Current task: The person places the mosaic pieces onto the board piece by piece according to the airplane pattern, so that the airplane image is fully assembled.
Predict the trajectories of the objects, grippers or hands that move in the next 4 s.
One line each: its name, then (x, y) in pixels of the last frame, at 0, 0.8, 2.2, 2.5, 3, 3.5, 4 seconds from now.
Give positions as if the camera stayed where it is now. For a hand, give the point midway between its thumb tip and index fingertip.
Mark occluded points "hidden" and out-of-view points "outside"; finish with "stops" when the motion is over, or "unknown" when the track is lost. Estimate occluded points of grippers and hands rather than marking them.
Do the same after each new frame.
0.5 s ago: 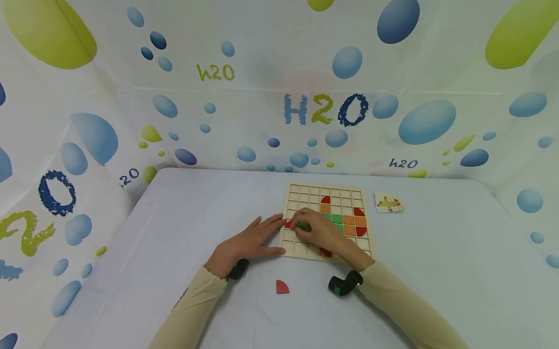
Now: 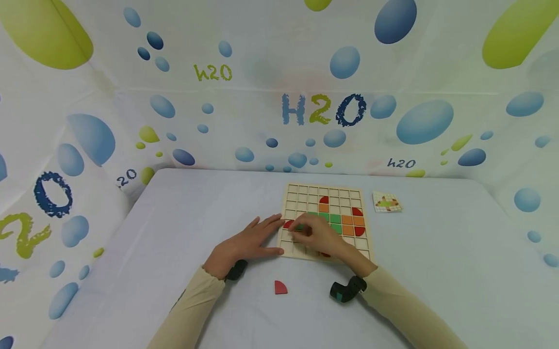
red quarter-circle mosaic piece: (279, 288) (279, 288) (282, 286) (282, 283) (282, 278) (285, 269) (288, 263)
right hand: (284, 234) (277, 251) (270, 289) (271, 289) (271, 284) (274, 276) (277, 270)

